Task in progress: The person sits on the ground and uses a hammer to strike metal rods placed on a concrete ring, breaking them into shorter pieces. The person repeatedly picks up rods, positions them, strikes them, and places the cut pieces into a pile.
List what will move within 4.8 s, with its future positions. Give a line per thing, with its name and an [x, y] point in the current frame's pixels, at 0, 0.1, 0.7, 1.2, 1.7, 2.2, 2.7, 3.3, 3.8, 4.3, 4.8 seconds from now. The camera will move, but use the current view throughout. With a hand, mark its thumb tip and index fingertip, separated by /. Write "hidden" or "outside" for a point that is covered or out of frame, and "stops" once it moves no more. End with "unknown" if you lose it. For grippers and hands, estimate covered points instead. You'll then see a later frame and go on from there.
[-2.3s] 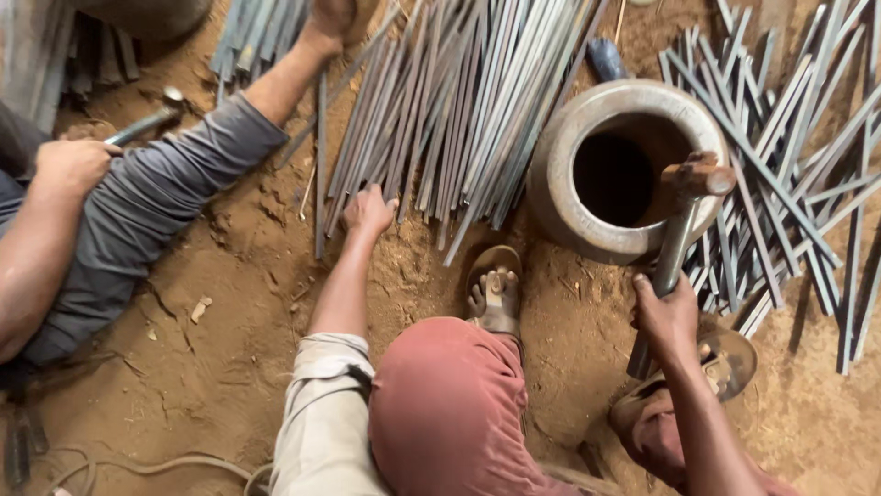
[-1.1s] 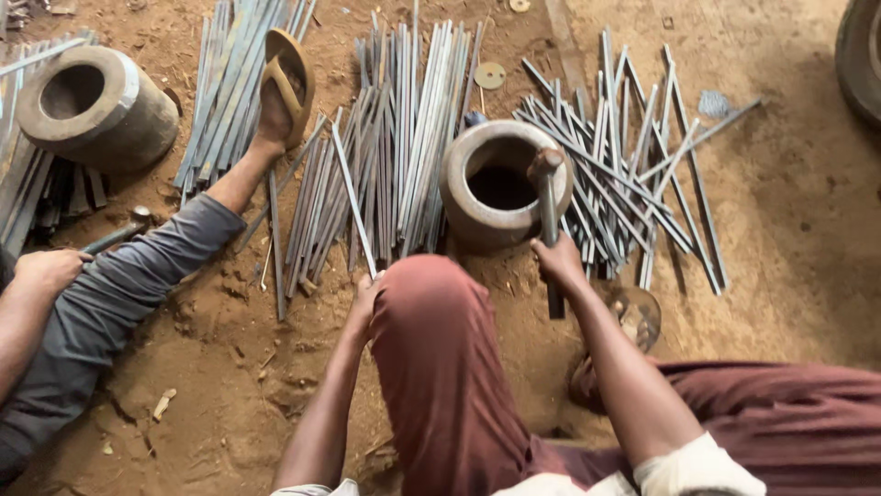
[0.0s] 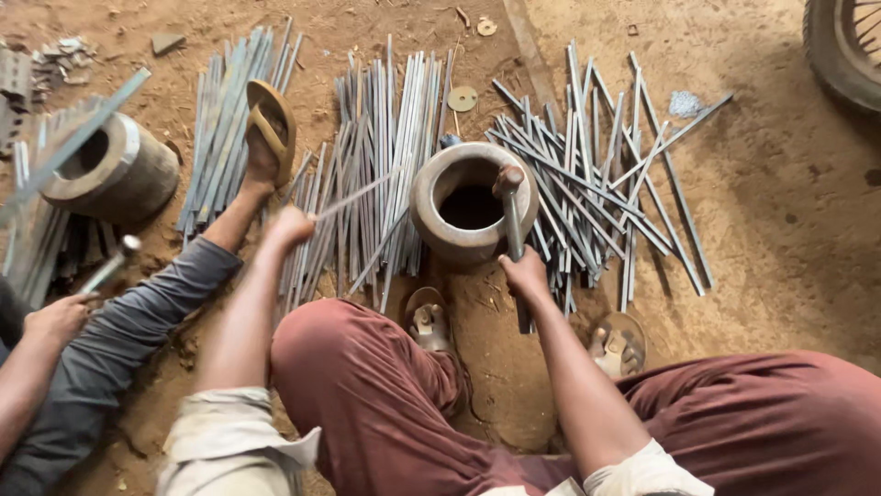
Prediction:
hammer with metal handle: [513, 231] [510, 228] [510, 225] [513, 101] [463, 168] [486, 106] [492, 152] [461, 145] [514, 171] [525, 181] [517, 188]
thin square metal rod: [347, 201] [339, 177] [457, 227] [458, 231] [462, 227] [458, 222] [453, 219] [452, 216] [451, 207] [441, 198] [447, 208]
left hand: [318, 219]/[302, 227] [297, 202]/[286, 216] [453, 302]/[450, 310] [460, 305]/[472, 320] [464, 305]/[473, 318] [461, 296]/[470, 311] [458, 294]/[464, 307] [453, 289]/[466, 309] [457, 277]/[471, 283] [451, 254]/[467, 246] [460, 263]/[469, 261]
right hand: [501, 253]/[512, 253] [497, 254]/[510, 251] [493, 249]/[503, 251] [496, 124]/[497, 136] [461, 183]/[468, 197] [472, 133]/[477, 144] [487, 168]/[484, 186] [472, 165]/[480, 175] [504, 191]/[506, 201] [518, 188]/[516, 207] [504, 203]/[509, 213]

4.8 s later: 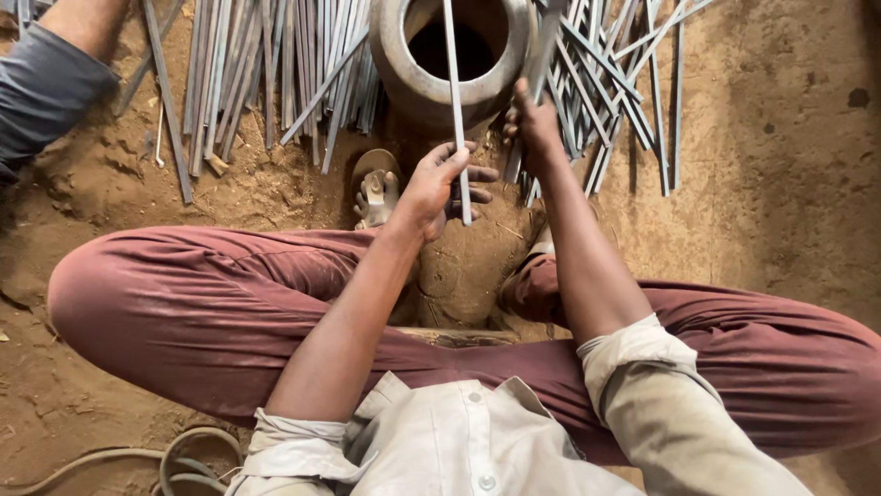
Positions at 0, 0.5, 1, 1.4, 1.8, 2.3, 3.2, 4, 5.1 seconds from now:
hammer with metal handle: [540, 62] [575, 45] [630, 70] [631, 85] [640, 89] [625, 101] [625, 99] [618, 109] [607, 111]
thin square metal rod: [453, 72] [446, 96] [460, 61] [457, 50] [452, 54] [449, 58] [448, 85] [467, 61] [454, 70]
left hand: [463, 151]/[471, 150] [460, 168]/[458, 173] [460, 100]/[488, 99] [448, 100]/[481, 92] [449, 102]/[473, 81] [446, 106]/[472, 96] [464, 169]/[472, 177] [460, 97]/[501, 100] [446, 113]/[466, 101]
right hand: [519, 79]/[519, 94] [541, 57]/[545, 76] outside/[656, 5] outside/[661, 18] outside/[687, 18] outside/[678, 27] outside/[671, 20] outside/[661, 38] outside/[643, 42]

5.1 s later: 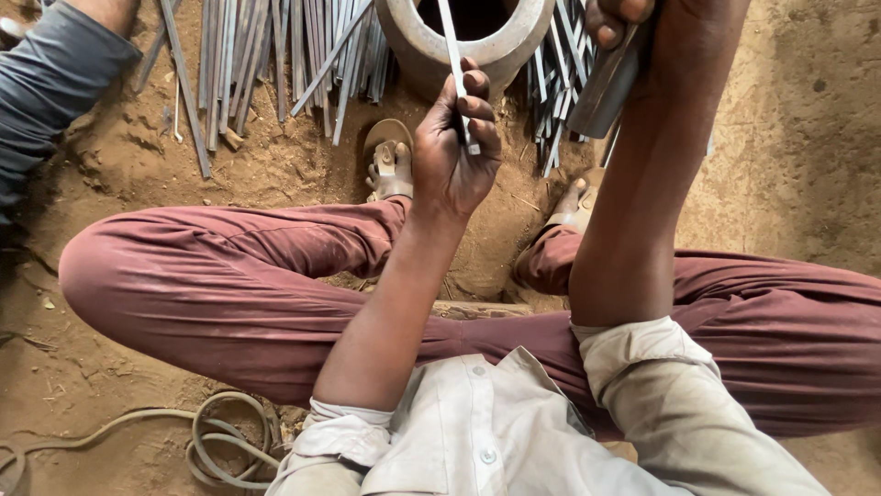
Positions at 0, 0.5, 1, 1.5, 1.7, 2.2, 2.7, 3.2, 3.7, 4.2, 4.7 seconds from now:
hammer with metal handle: [614, 72] [602, 55] outside outside outside outside outside [521, 34] outside [549, 4] outside
thin square metal rod: [450, 34] [446, 70] [452, 27] outside outside [458, 5] outside [451, 9] outside outside [444, 16]
left hand: [444, 81]/[464, 67] [458, 156]/[471, 163] [460, 135]/[464, 146] [447, 79]/[452, 99] [441, 43]/[447, 66] [456, 102]/[459, 116] [452, 98]/[461, 122] [443, 92]/[459, 110] [447, 99]/[462, 116] [444, 98]/[458, 114] [449, 100]/[469, 114]
right hand: outside outside [511, 29]/outside outside outside outside/[550, 0] [536, 29]/[541, 43] [512, 91]/[520, 83] outside [531, 60]/[546, 64] [540, 29]/[549, 28]

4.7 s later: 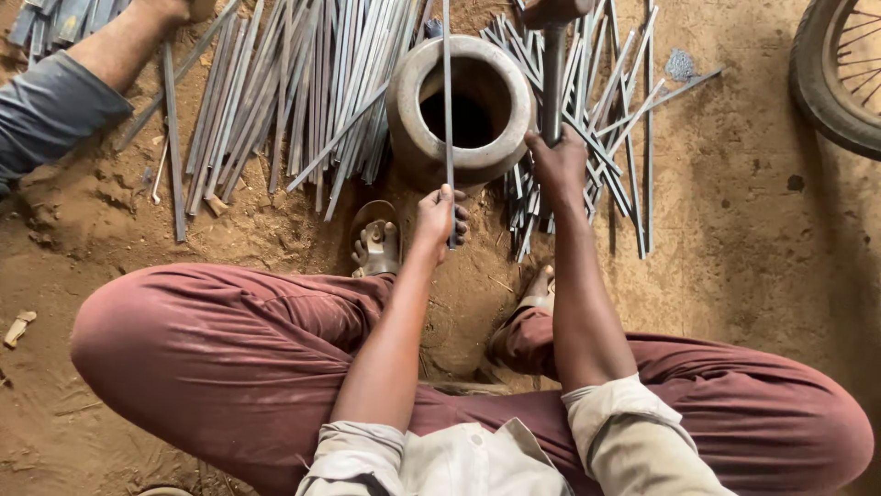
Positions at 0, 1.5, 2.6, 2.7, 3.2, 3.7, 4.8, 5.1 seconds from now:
hammer with metal handle: [553, 76] [529, 127] [526, 140] stops
thin square metal rod: [449, 117] [477, 96] [489, 119] [492, 120] [485, 124] [490, 127] stops
left hand: [446, 184]/[461, 197] [469, 136]/[504, 125] [476, 135]/[505, 139] [482, 144]/[509, 147] [477, 146]/[507, 141] [481, 143]/[508, 142] [474, 140]/[504, 143] [472, 143]/[503, 144]
right hand: [530, 139]/[536, 139] [507, 160]/[516, 161] [505, 160]/[513, 160] [515, 159]/[511, 160] [513, 160]/[511, 160] [509, 160]/[510, 161] [500, 159]/[510, 160] [500, 160]/[510, 159]

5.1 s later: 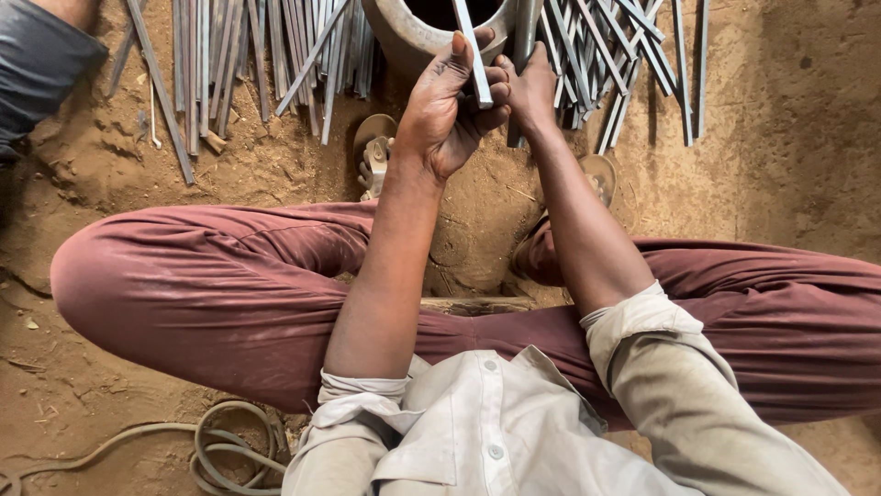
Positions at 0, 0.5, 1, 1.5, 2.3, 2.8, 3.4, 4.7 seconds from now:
thin square metal rod: [465, 22] [464, 23] [462, 26] [459, 22] [457, 22] [447, 6] outside outside
left hand: [444, 39]/[488, 34] [449, 44]/[486, 35] [447, 47]/[485, 39] [452, 46]/[486, 35] [454, 52]/[483, 41] [452, 55]/[479, 42] [447, 52]/[476, 43] [459, 86]/[468, 90]
right hand: [502, 58]/[516, 56] [501, 58]/[515, 56] [503, 54]/[519, 56] [505, 45]/[509, 54] outside/[668, 25] [692, 358]/[725, 379] [727, 377]/[734, 343] [448, 36]/[457, 52]

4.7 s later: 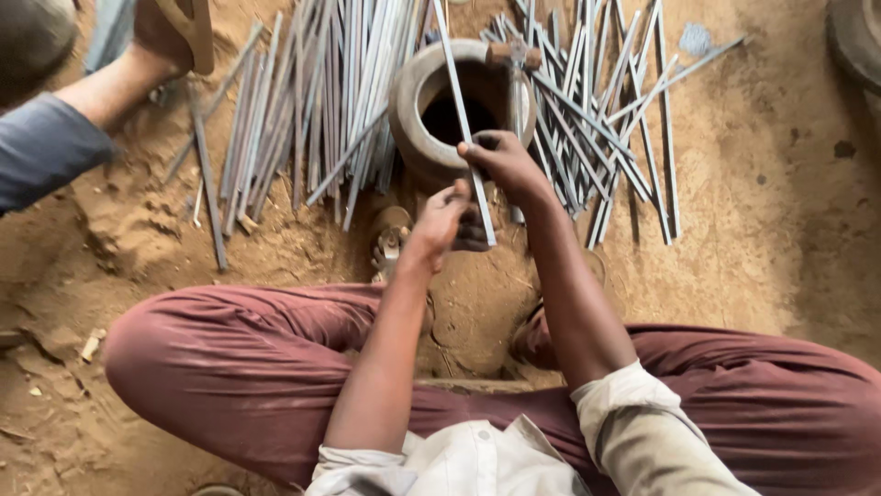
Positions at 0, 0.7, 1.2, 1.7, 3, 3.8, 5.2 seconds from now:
hammer with metal handle: [516, 113] [516, 113] [517, 123] [517, 113] [514, 108] [520, 92] [520, 108]
thin square metal rod: [460, 110] [432, 154] [383, 93] [444, 108] [475, 132] [497, 86] [491, 100]
left hand: [466, 183]/[474, 186] [329, 60]/[286, 45] [365, 132]/[364, 154] [441, 177]/[436, 194] [481, 194]/[484, 204] [504, 129]/[530, 121] [490, 145]/[519, 144]
right hand: [459, 147]/[465, 158] [461, 177]/[450, 166] [517, 140]/[522, 157] [505, 141]/[527, 138] [507, 133]/[522, 136] [538, 129]/[526, 133] [510, 127]/[524, 130]

